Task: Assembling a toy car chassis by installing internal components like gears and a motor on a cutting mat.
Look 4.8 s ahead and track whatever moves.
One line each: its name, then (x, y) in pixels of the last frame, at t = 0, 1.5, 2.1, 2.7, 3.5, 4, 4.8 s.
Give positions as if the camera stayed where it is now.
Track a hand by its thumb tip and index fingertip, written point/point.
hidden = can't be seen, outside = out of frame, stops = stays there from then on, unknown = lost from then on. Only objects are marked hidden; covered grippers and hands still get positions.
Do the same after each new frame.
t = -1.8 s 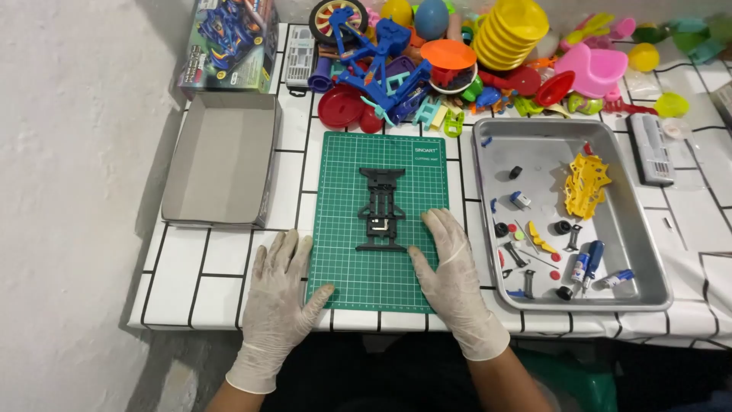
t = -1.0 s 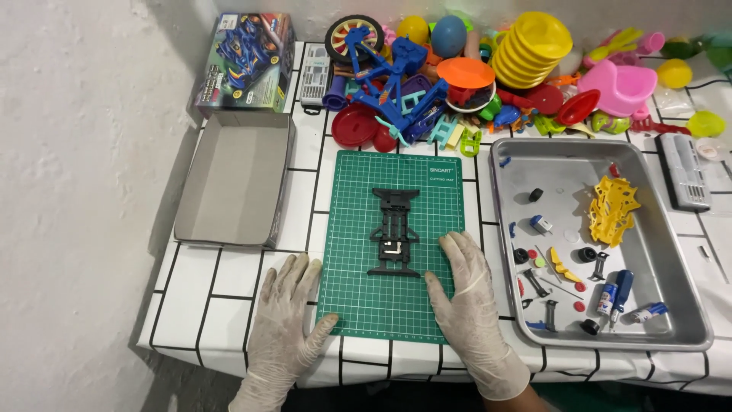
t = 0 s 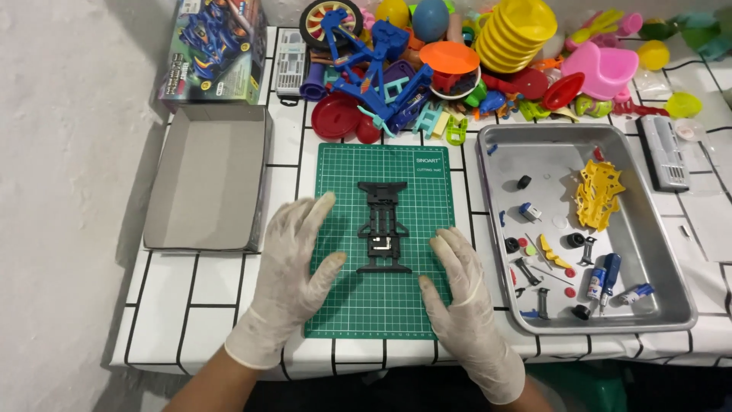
black toy car chassis: (383, 227) (383, 227) (383, 227) (383, 227) (383, 227) (383, 227) (357, 233)
small silver motor with blue cap: (531, 212) (447, 201) (404, 225) (394, 212) (383, 202) (379, 203) (359, 188)
left hand: (339, 260)/(330, 199) (392, 213)/(392, 186) (409, 238)/(411, 203) (398, 217)/(399, 203) (385, 204)/(385, 194) (389, 207)/(384, 198) (369, 191)/(364, 184)
right hand: (424, 276)/(434, 241) (457, 206)/(445, 182) (413, 234)/(413, 218) (545, 246)/(533, 242) (528, 254)/(523, 248) (421, 253)/(417, 241) (365, 266)/(369, 218)

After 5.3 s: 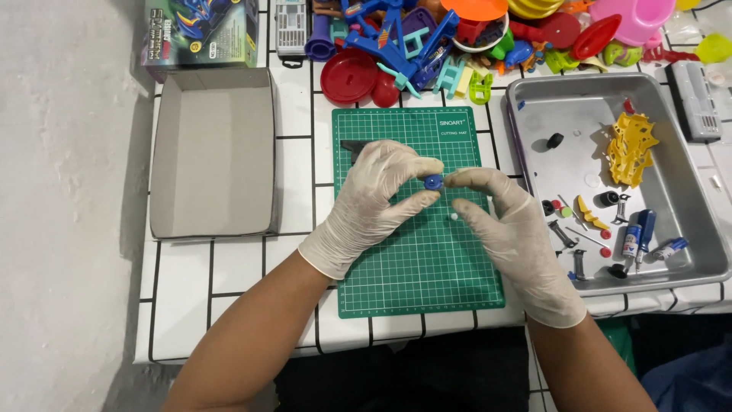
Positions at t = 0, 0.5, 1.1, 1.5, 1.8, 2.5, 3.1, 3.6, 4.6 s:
small silver motor with blue cap: (433, 182) (471, 208) (478, 203) (477, 197) (468, 205) (465, 206) (463, 207) (458, 208) (457, 211)
left hand: (441, 193)/(442, 168) (467, 219)/(463, 183) (480, 213)/(477, 198) (476, 207)/(472, 190) (465, 212)/(464, 199) (464, 214)/(461, 204) (467, 220)/(462, 197) (465, 218)/(459, 207) (459, 222)/(456, 212)
right hand: (444, 207)/(449, 180) (459, 225)/(475, 210) (464, 219)/(488, 198) (488, 205)/(493, 191) (478, 199)/(480, 196) (466, 206)/(470, 199) (468, 207)/(471, 199) (463, 201)/(469, 204) (457, 204)/(461, 207)

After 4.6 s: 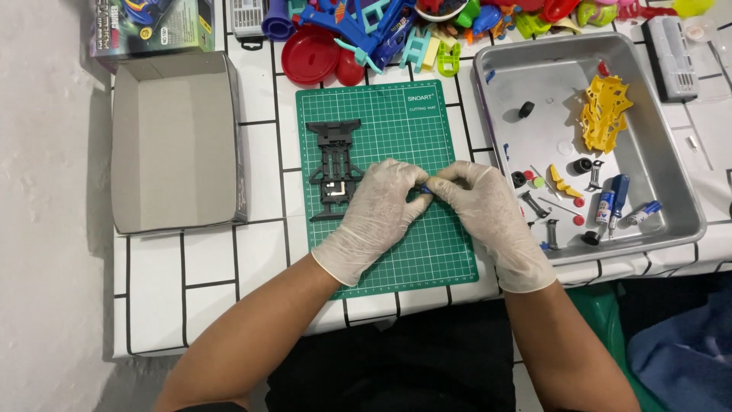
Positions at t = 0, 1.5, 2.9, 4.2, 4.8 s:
right hand: (422, 182)/(427, 184) (424, 176)/(424, 179) (459, 182)/(450, 168) (428, 187)/(428, 192) (429, 191)/(428, 193)

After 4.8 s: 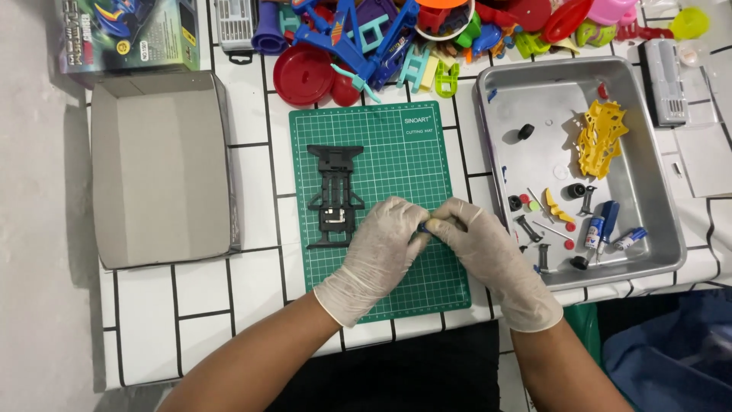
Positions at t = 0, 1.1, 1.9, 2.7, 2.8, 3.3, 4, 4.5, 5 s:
small silver motor with blue cap: (423, 227) (357, 170) (350, 186) (362, 198) (365, 195) (383, 179) (380, 171) (380, 164) (378, 159)
tiny white pinion gear: hidden (370, 178) (367, 193) hidden hidden hidden hidden hidden hidden
left hand: (426, 235)/(423, 226) (359, 167)/(366, 158) (366, 192)/(359, 181) (368, 196)/(354, 182) (372, 194)/(356, 179) (357, 186)/(359, 173) (313, 193)/(324, 169) (314, 203)/(328, 169) (320, 204)/(335, 172)
right hand: (425, 224)/(425, 226) (361, 187)/(376, 165) (361, 203)/(377, 173) (364, 216)/(368, 187) (365, 215)/(372, 186) (380, 191)/(386, 166) (379, 180)/(374, 157) (384, 172)/(375, 150) (386, 168)/(377, 145)

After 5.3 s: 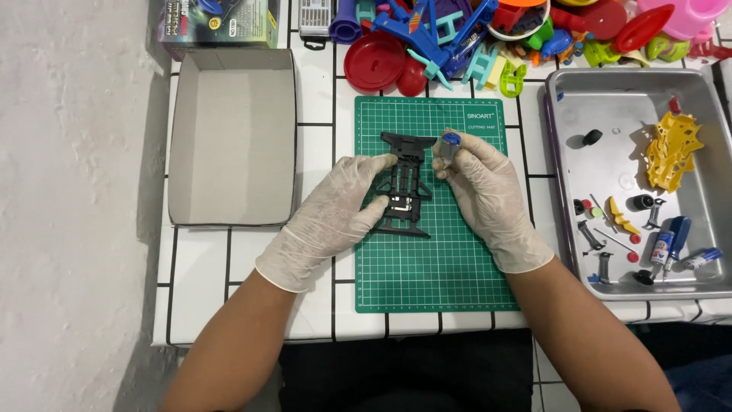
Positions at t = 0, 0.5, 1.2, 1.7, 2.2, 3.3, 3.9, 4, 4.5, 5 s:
small silver motor with blue cap: (450, 145) (457, 138) (458, 139) (456, 141) (439, 158) (411, 199) stops
left hand: (384, 198)/(395, 159) (396, 236)/(401, 158) (400, 239)/(400, 164) (402, 240)/(397, 169) (407, 240)/(396, 170) (402, 236)/(405, 177) stops
right hand: (460, 154)/(448, 132) (467, 148)/(454, 129) (467, 148)/(452, 126) (464, 147)/(454, 130) (441, 168)/(443, 146) (412, 208)/(405, 187) stops

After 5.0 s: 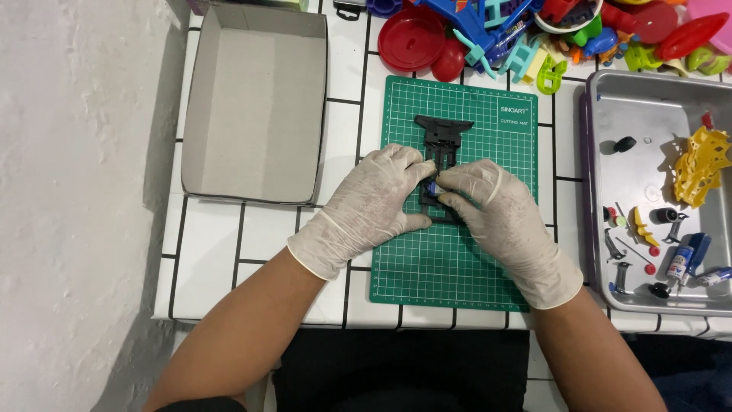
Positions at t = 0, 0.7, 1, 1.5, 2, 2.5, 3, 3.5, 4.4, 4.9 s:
small silver motor with blue cap: (436, 188) (436, 187) (436, 187) (439, 187) (439, 187) (478, 164) (470, 171) (440, 184) stops
right hand: (443, 197)/(436, 180) (446, 197)/(438, 176) (445, 197)/(437, 176) (445, 199)/(438, 176) (443, 197)/(439, 176) (476, 173)/(480, 153) (470, 181)/(476, 157) (443, 192)/(443, 172) (446, 197)/(443, 178) (445, 199)/(441, 180)

